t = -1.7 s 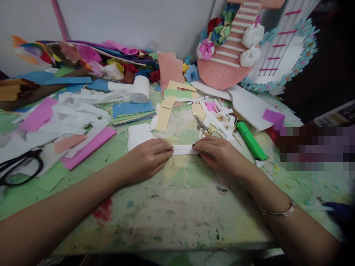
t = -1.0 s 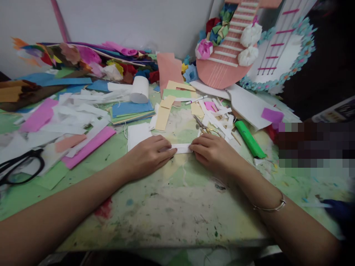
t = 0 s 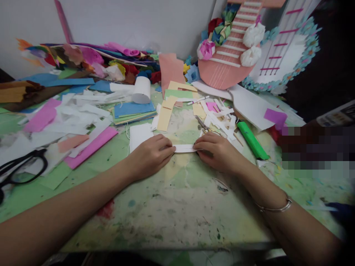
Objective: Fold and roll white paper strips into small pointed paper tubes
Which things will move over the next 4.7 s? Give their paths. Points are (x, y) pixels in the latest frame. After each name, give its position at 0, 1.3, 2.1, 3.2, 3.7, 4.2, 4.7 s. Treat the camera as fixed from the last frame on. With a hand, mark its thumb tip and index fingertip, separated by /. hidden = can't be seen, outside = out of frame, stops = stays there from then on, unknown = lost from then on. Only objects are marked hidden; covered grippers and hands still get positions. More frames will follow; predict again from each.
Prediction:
left hand: (174, 154)/(177, 152) (170, 146)/(171, 143) (169, 147)/(170, 145) (176, 149)/(165, 152) (175, 151)/(170, 154) (177, 153)/(169, 151) (180, 156)/(179, 151)
right hand: (199, 151)/(192, 152) (196, 146)/(195, 145) (198, 146)/(196, 147) (196, 151)/(202, 152) (196, 151)/(204, 155) (193, 154)/(188, 147) (190, 154)/(188, 156)

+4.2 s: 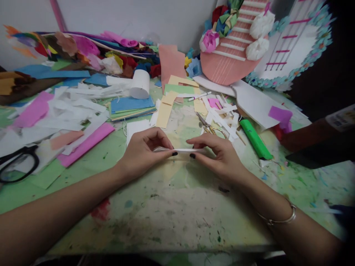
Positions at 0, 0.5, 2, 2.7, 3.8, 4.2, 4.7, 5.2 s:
narrow folded white paper strip: (183, 151) (181, 153) (183, 147) (184, 145) (183, 153) (180, 154) (190, 138) (159, 113)
left hand: (176, 152)/(168, 150) (180, 155)/(179, 150) (175, 149)/(174, 149) (173, 148)/(162, 149) (177, 152)/(169, 145) (177, 155)/(174, 150) (149, 117)/(149, 116) (149, 112)/(147, 110)
right hand: (194, 153)/(188, 146) (191, 154)/(188, 156) (203, 144)/(194, 143) (204, 144)/(201, 147) (195, 157)/(189, 158) (195, 157)/(183, 163) (193, 142)/(188, 140) (167, 108)/(162, 101)

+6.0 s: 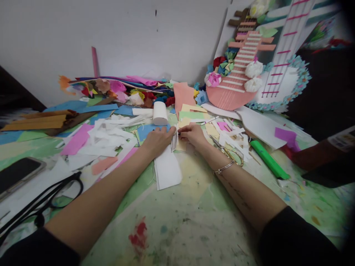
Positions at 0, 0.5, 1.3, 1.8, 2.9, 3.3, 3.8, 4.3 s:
narrow folded white paper strip: (175, 140) (177, 139) (175, 137) (179, 129) (175, 133) stops
left hand: (167, 135)/(169, 133) (170, 138)/(173, 135) (169, 138)/(171, 137) (170, 138)/(172, 137) stops
right hand: (180, 135)/(177, 132) (179, 133)/(176, 131) (177, 138)/(177, 132) (187, 132)/(183, 130) (181, 136)/(178, 135) (179, 138)/(176, 138) (177, 138)/(174, 137) (175, 139)/(174, 140)

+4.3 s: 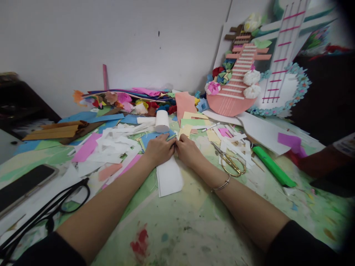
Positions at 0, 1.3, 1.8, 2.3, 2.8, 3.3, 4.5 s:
narrow folded white paper strip: (177, 138) (177, 147) (177, 145) (176, 147) (175, 142) (176, 136) hidden
left hand: (173, 145)/(175, 140) (171, 146)/(176, 141) (168, 144)/(175, 139) (167, 144)/(179, 138) (166, 145)/(176, 137) (173, 142)/(176, 136) (171, 195)/(170, 186)
right hand: (177, 146)/(176, 147) (180, 149)/(177, 151) (179, 150)/(174, 152) (181, 149)/(176, 153) (180, 151)/(173, 155) (182, 154)/(174, 156) (195, 176)/(184, 177)

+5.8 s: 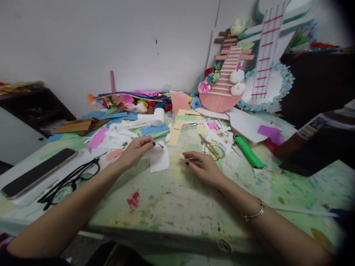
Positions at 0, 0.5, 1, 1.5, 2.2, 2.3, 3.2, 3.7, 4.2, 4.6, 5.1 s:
small white paper sheet: (160, 153) (190, 157) (187, 160) stops
left hand: (156, 143)/(155, 150) (184, 141)/(179, 135) (184, 171)/(185, 173) (182, 173)/(186, 179) (184, 171)/(186, 174) (183, 169)/(186, 173) (182, 173)/(184, 177) (184, 173)/(183, 175) stops
right hand: (188, 163)/(181, 155) (193, 160)/(190, 145) (198, 176)/(189, 162) (195, 174)/(190, 177) (202, 171)/(190, 174) (201, 175)/(188, 173) (193, 176)/(188, 180) (189, 173)/(185, 175) (190, 174)/(187, 170) stops

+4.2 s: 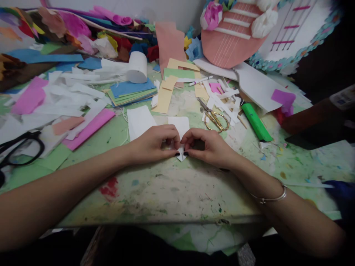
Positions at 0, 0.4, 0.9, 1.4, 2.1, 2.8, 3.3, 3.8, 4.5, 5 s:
left hand: (178, 150)/(176, 150) (176, 151)/(177, 153) (175, 151)/(177, 151) (176, 151)/(179, 155) (176, 150)/(178, 153) (174, 150)/(176, 151) (177, 155)/(179, 158) (169, 174)/(180, 158) (170, 179)/(180, 163) (171, 176)/(181, 161)
right hand: (187, 151)/(183, 146) (187, 151)/(183, 147) (186, 151)/(183, 146) (187, 150)/(183, 148) (187, 149)/(183, 148) (187, 149)/(183, 150) (187, 149)/(179, 154) (186, 149)/(179, 153) (187, 148)/(184, 148) (187, 148)/(184, 148)

